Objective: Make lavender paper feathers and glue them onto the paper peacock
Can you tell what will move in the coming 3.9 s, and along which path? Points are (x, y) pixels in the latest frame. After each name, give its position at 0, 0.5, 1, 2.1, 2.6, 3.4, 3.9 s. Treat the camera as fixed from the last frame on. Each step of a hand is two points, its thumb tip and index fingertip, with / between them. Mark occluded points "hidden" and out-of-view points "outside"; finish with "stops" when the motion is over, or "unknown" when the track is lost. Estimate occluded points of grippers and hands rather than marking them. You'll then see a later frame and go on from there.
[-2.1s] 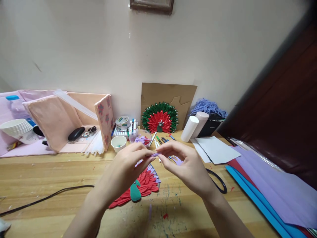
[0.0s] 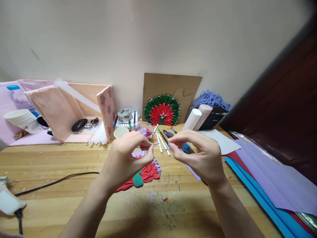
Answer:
small lavender paper feather: (156, 144) (159, 147) (158, 143) (161, 154) (161, 149) (163, 146) (163, 146)
left hand: (151, 147)/(152, 152) (152, 149)/(152, 154) (156, 141)/(156, 147) (161, 147)/(158, 152) (163, 151)/(160, 151) (167, 154)/(163, 148) (163, 151)/(162, 157)
right hand: (171, 145)/(169, 143) (167, 149)/(166, 153) (166, 147)/(163, 147) (160, 151)/(161, 154) (160, 146)/(158, 142) (164, 141)/(167, 142) (165, 140)/(168, 140)

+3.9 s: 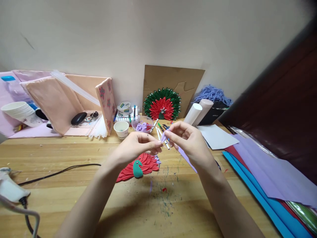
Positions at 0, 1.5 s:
small lavender paper feather: (163, 138) (161, 147)
right hand: (165, 132)/(168, 133) (164, 149)/(163, 146)

